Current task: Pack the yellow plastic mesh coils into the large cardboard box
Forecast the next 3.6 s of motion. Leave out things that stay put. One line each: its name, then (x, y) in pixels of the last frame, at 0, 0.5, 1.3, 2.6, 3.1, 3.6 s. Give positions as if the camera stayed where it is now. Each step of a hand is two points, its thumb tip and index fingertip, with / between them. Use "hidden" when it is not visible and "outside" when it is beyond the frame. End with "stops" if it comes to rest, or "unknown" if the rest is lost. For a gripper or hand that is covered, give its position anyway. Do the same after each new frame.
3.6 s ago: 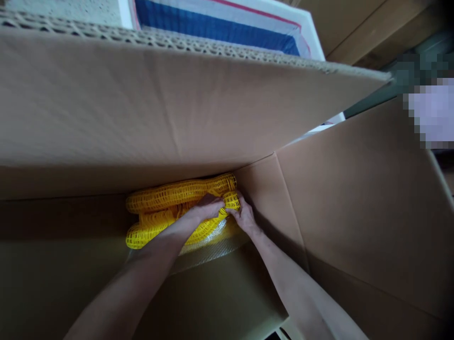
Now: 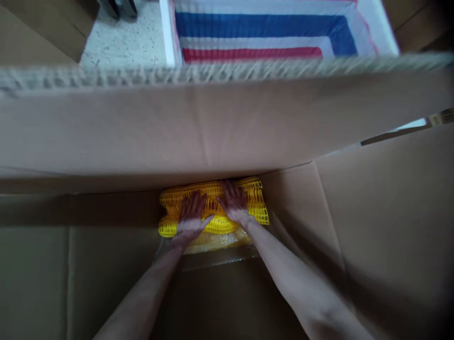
left hand: (212, 216)/(207, 200) (206, 228)/(200, 203) (201, 221)/(192, 199) unknown
right hand: (220, 197)/(222, 183) (233, 208)/(234, 193) (209, 225)/(204, 210) unknown

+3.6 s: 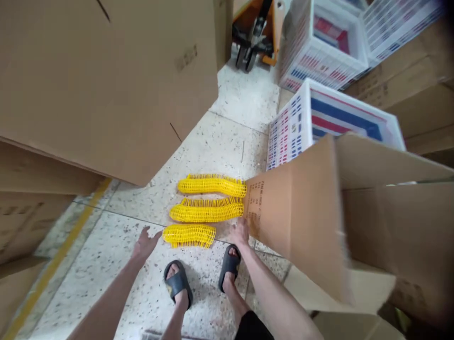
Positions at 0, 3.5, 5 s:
left hand: (163, 229)/(151, 226) (178, 224)/(165, 217) (175, 243)/(174, 228)

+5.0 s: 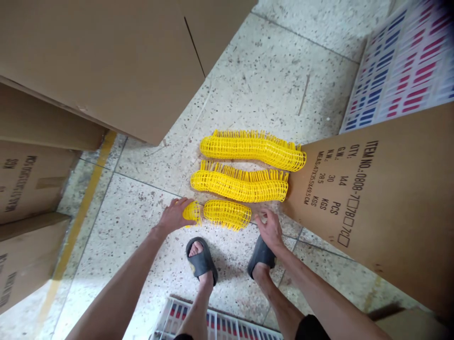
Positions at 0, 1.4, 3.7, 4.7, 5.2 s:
long yellow plastic mesh coil: (240, 184) (240, 184) (232, 189) hidden hidden
small yellow plastic mesh coil section: (192, 212) (161, 184) (192, 187) hidden hidden
left hand: (196, 222)/(194, 202) (163, 187)/(149, 179) (202, 190)/(190, 184) unknown
right hand: (256, 215)/(257, 212) (168, 200)/(165, 194) (260, 190)/(272, 183) unknown

